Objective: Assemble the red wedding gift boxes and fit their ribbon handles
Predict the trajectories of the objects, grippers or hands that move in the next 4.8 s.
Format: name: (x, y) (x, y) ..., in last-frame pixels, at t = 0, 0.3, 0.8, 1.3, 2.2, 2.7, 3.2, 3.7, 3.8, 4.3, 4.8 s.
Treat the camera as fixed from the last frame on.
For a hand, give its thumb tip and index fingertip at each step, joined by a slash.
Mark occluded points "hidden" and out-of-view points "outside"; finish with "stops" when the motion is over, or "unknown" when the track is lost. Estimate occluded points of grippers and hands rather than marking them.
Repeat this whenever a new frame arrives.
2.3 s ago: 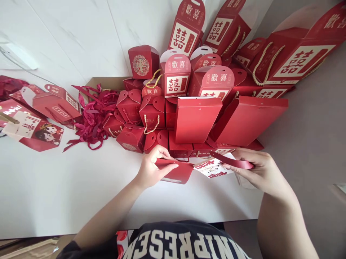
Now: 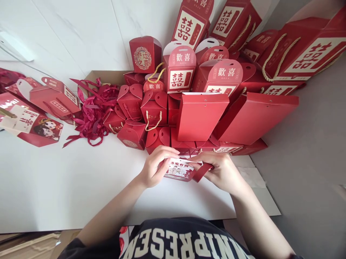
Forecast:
white printed cartoon card: (181, 168) (178, 172) (179, 171) (181, 165) (180, 162) (186, 157) (191, 160) stops
red ribbon handle: (202, 172) (201, 183) (192, 172) (201, 167) (205, 158) (173, 169) (175, 175) (197, 164) (197, 162) (193, 165) (193, 166)
left hand: (170, 160)/(178, 159) (172, 156)/(179, 160) (185, 168)/(187, 157) (178, 158)/(184, 157) (183, 157)/(186, 156) (181, 158)/(186, 155) (182, 163)/(186, 164) (181, 161)/(183, 164) (181, 162)/(184, 164) (182, 174)/(189, 170) (184, 176)/(182, 172)
right hand: (193, 165)/(188, 164) (194, 172)/(184, 168) (188, 164)/(181, 162) (194, 160)/(191, 162) (196, 166)/(197, 167) (189, 167)/(186, 166) (189, 174)/(186, 171) (189, 169)/(187, 169) (189, 169)/(188, 170) (189, 175)/(185, 177) (192, 175)/(185, 175)

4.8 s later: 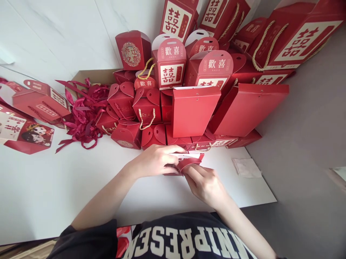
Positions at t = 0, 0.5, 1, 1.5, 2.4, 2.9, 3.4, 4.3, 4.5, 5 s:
red gift box with window: (175, 170) (175, 170) (176, 169) (178, 169) (180, 168) (179, 170) (181, 171) (183, 176) stops
white printed cartoon card: (188, 157) (187, 156) (182, 160) (180, 162) (182, 160) (180, 164) (181, 166) (183, 173) stops
red ribbon handle: (189, 163) (187, 160) (193, 162) (193, 160) (196, 156) (191, 151) (187, 152) (181, 158) stops
left hand: (180, 172)/(179, 169) (181, 166)/(180, 166) (173, 163)/(179, 159) (175, 163)/(182, 157) (177, 165)/(189, 151) (182, 164)/(185, 155) (186, 163)/(182, 161) (183, 172)/(177, 166) (182, 172)/(176, 165) (182, 172)/(173, 163)
right hand: (189, 171)/(182, 172) (183, 174)/(184, 170) (190, 167)/(186, 169) (191, 162)/(189, 165) (191, 161)/(191, 163) (191, 161)/(190, 161) (191, 163)/(196, 167) (188, 162)/(186, 164) (188, 161)/(187, 163) (189, 159)/(185, 163)

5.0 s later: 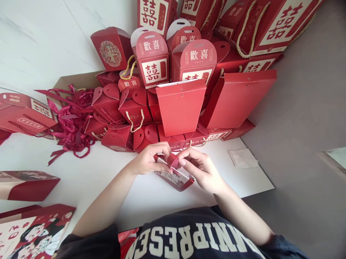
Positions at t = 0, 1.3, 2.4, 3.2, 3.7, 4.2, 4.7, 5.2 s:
red gift box with window: (176, 178) (180, 173) (181, 173) (182, 173) (183, 173) stops
white printed cartoon card: (175, 175) (181, 170) (181, 171) (182, 171) stops
red ribbon handle: (174, 160) (173, 159) (182, 153) (187, 157) (188, 157) (186, 159) (186, 159) (183, 157)
left hand: (174, 173)/(166, 165) (178, 164)/(177, 167) (178, 164)/(176, 165) (179, 164)/(178, 167) (179, 164)/(181, 165) (189, 169)/(181, 165) (187, 166)/(180, 166) (177, 164)/(179, 162)
right hand: (180, 160)/(177, 164) (192, 166)/(187, 161) (181, 160)/(184, 162) (186, 169)/(186, 160) (188, 163)/(186, 158) (190, 163)/(189, 161) (190, 162)/(188, 160) (195, 160)/(194, 155)

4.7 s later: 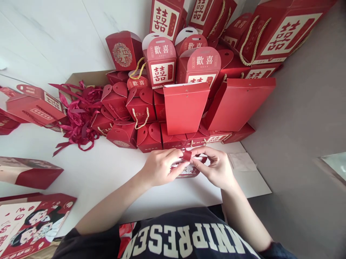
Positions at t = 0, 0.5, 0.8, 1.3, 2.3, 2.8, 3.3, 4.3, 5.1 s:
red gift box with window: (185, 170) (185, 169) (183, 171) (183, 171) hidden hidden outside stops
white printed cartoon card: (185, 167) (185, 166) (183, 169) (183, 169) hidden hidden outside stops
left hand: (187, 162)/(181, 162) (178, 160)/(180, 158) (185, 160)/(184, 160) (186, 161)/(183, 163) unknown
right hand: (190, 158)/(189, 156) (195, 156)/(195, 152) (187, 163)/(187, 160) (186, 158)/(188, 158) (191, 154)/(190, 160) (188, 157)/(188, 161) (182, 157)/(185, 163) (182, 158)/(182, 163) (180, 159)/(180, 163)

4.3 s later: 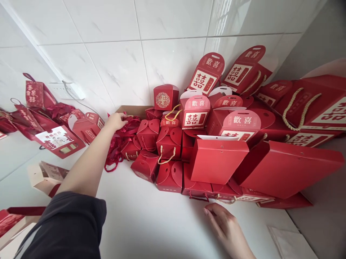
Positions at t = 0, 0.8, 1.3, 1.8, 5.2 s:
red patterned gift box: (12, 219) (12, 219) (12, 219) (12, 219) (157, 219)
dark red ribbon strip: hidden hidden hidden (139, 132) (180, 213)
red satin ribbon strip: hidden hidden hidden (138, 140) (213, 221)
left hand: (129, 123)/(128, 117) (127, 112)/(130, 115) (120, 118)/(119, 116) (126, 132)/(127, 126) (160, 213)/(161, 216)
right hand: (208, 212)/(207, 218) (206, 213)/(204, 218) (207, 215)/(205, 220) (210, 216)/(207, 220) (220, 224)/(215, 226)

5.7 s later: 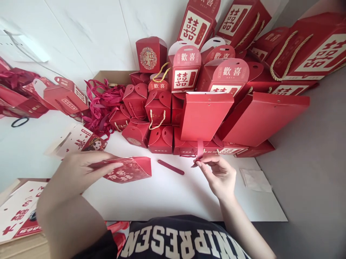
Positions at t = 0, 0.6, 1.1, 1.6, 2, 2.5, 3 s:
red satin ribbon strip: (199, 153) (165, 174) (136, 121) hidden hidden hidden hidden
left hand: (119, 162)/(121, 162) (155, 168)/(160, 156) (129, 117)/(127, 127) (117, 91)/(117, 87) (98, 102)/(102, 102) unknown
right hand: (200, 163)/(202, 162) (174, 175)/(166, 175) (180, 150)/(175, 151) (179, 166)/(175, 166) stops

